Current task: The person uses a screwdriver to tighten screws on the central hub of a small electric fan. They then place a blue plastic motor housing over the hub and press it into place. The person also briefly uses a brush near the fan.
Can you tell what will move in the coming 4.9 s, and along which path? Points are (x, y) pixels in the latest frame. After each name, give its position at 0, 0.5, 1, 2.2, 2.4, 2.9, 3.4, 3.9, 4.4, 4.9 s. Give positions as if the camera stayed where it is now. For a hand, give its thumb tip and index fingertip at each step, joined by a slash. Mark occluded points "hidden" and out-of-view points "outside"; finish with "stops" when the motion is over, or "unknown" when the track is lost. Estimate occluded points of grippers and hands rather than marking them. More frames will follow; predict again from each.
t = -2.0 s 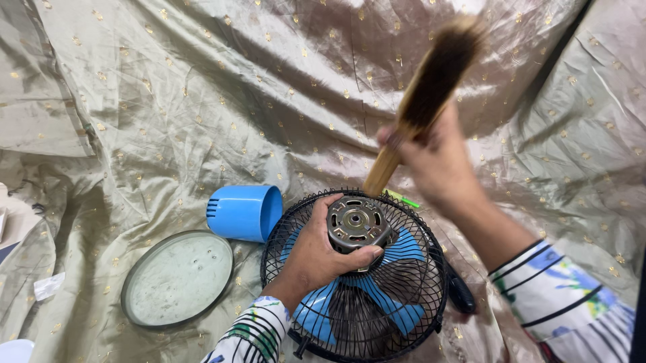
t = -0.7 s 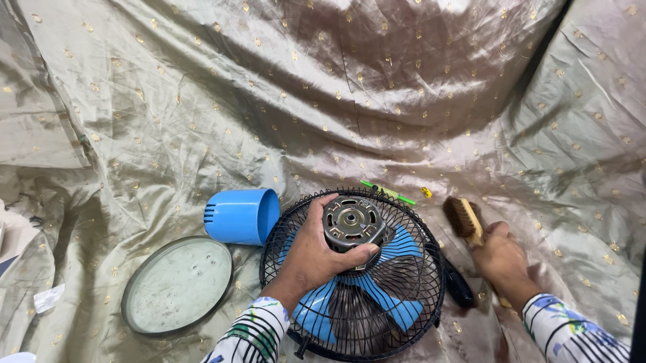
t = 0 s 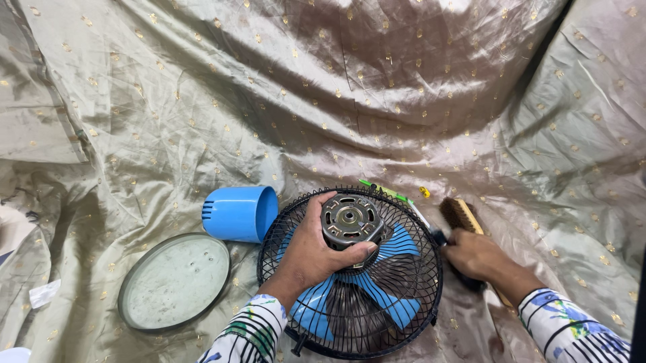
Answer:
black-handled screwdriver: (444, 245) (439, 160) (386, 137) (374, 139) (367, 140) (359, 132) (357, 134) (362, 144) (359, 144) (359, 140)
left hand: (370, 249)/(337, 196) (372, 250)/(337, 196) (373, 250)/(336, 198) (373, 249)/(337, 195) (373, 250)/(337, 195) (373, 248)/(336, 196) (355, 261)/(349, 191) (346, 259)/(354, 198) stops
right hand: (443, 249)/(451, 247) (446, 152)/(454, 140) (406, 100)/(421, 92) (358, 115)/(405, 64) (383, 91)/(392, 54) (358, 94)/(373, 57) (390, 82)/(352, 62) (356, 99)/(388, 81) (367, 107)/(376, 73) (368, 117)/(355, 76)

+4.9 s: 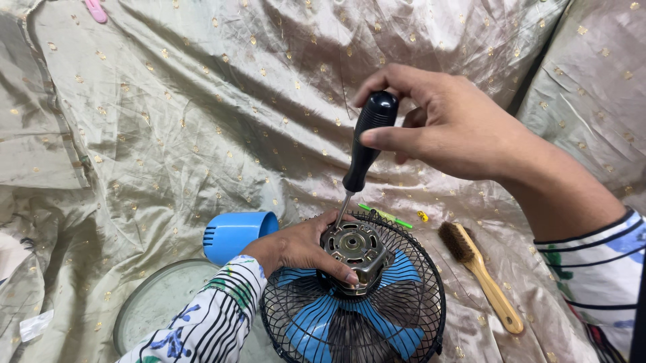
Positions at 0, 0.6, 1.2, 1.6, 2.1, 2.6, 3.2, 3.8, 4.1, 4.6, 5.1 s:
black-handled screwdriver: (361, 161) (361, 163) (368, 162) (349, 159) (349, 164) (348, 161) (356, 165) (338, 165) stops
right hand: (369, 140)/(357, 105) (368, 146)/(384, 113) (375, 133)/(401, 123) (360, 123)/(339, 103) (323, 111)/(351, 109) (353, 110)/(351, 105) (336, 99)/(347, 91) (344, 111)/(331, 107) (322, 123)/(349, 106) (321, 98)/(319, 124) (338, 123)/(348, 105)

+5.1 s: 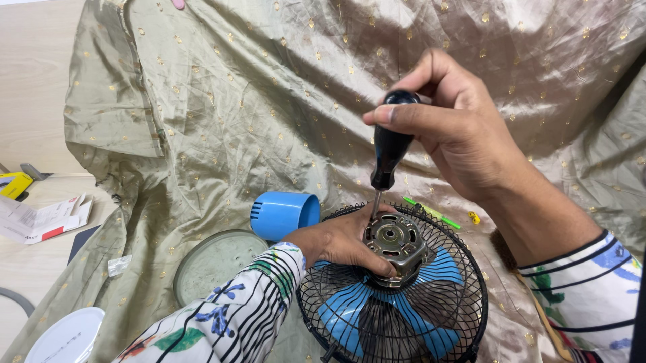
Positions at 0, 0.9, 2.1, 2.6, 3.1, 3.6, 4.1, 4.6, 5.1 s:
black-handled screwdriver: (388, 157) (388, 151) (461, 148) (450, 155) (421, 152) (417, 154) (414, 158) (428, 161) (424, 162)
right hand: (389, 111)/(403, 92) (409, 92)/(387, 86) (483, 77)/(477, 92) (465, 88)/(465, 97) (433, 116)/(429, 107) (398, 114)/(406, 77) (418, 108)/(416, 90) (419, 104)/(434, 73) (440, 103)/(424, 95)

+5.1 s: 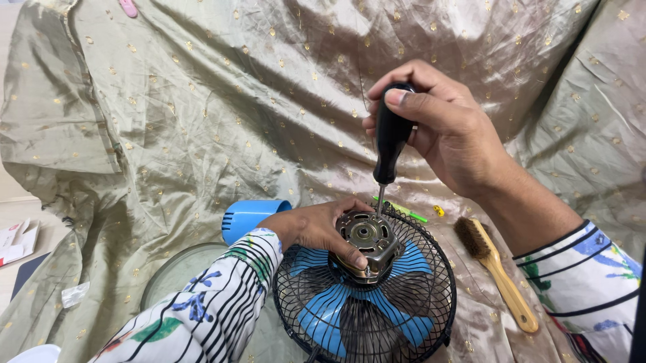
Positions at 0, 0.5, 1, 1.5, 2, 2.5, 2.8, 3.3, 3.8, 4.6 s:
black-handled screwdriver: (389, 152) (400, 152) (397, 146) (398, 145) (393, 139) (400, 147) (437, 131) (432, 157) (421, 158) (410, 159)
left hand: (361, 269)/(370, 214) (373, 252)/(368, 217) (375, 248)/(372, 213) (376, 248)/(373, 212) (375, 249)/(372, 212) (376, 249)/(373, 212) (377, 248)/(373, 211) (378, 249)/(371, 211) (365, 280)/(364, 206) (369, 275)/(364, 210)
right hand: (399, 98)/(384, 92) (384, 87)/(394, 97) (419, 79)/(393, 88) (383, 81)/(389, 86) (409, 71)/(389, 74) (366, 121)/(397, 119) (408, 100)/(427, 129) (406, 121)/(417, 146) (383, 143)/(405, 151) (386, 183)/(382, 178)

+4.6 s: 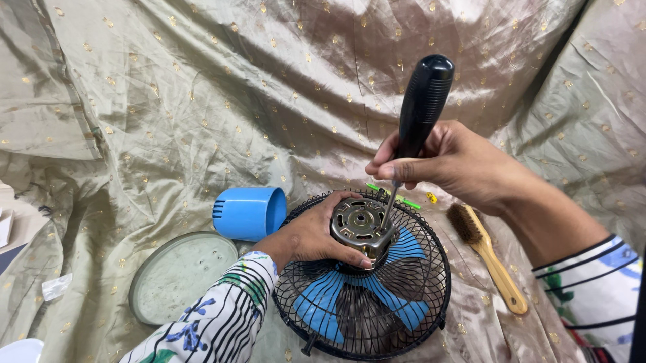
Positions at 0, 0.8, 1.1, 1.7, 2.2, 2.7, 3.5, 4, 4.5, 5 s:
black-handled screwdriver: (409, 149) (414, 153) (410, 149) (422, 151) (422, 151) (417, 142) (425, 141) (423, 146) (411, 145) (407, 146)
right hand: (383, 174)/(379, 168) (379, 178)/(409, 178) (388, 167)/(384, 142) (402, 177)/(400, 150) (389, 169)/(399, 165) (402, 160)/(415, 160) (397, 156)/(399, 158) (400, 167)/(412, 166) (394, 171)/(398, 162) (401, 174)/(393, 162)

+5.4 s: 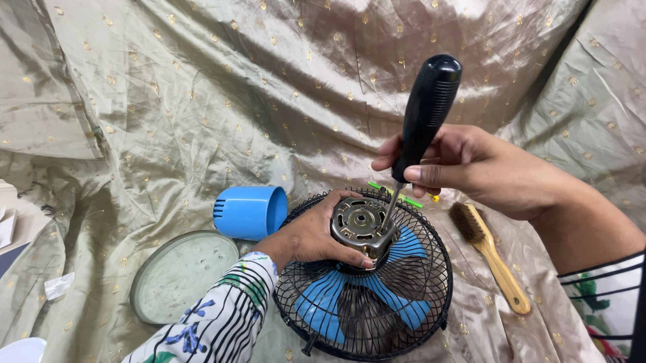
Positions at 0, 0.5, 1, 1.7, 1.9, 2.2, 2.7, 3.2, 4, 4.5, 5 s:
black-handled screwdriver: (413, 148) (418, 143) (447, 149) (475, 194) (471, 215) (463, 231) (445, 269) stops
left hand: (364, 267)/(358, 200) (364, 266)/(358, 199) (364, 268)/(359, 199) (363, 269)/(361, 194) (364, 267)/(348, 189) (368, 264)/(350, 197) (368, 265)/(348, 199) (365, 264)/(343, 196) (322, 230)/(325, 221) (314, 189)/(343, 203) (331, 195)/(339, 211)
right hand: (408, 175)/(384, 154) (392, 160)/(390, 152) (411, 153)/(437, 163) (483, 179)/(476, 195) (478, 204)/(468, 213) (442, 210)/(438, 217) (399, 227)/(391, 222) (398, 225)/(399, 221) (399, 226)/(401, 223) (392, 183)/(367, 197) (386, 171)/(361, 202)

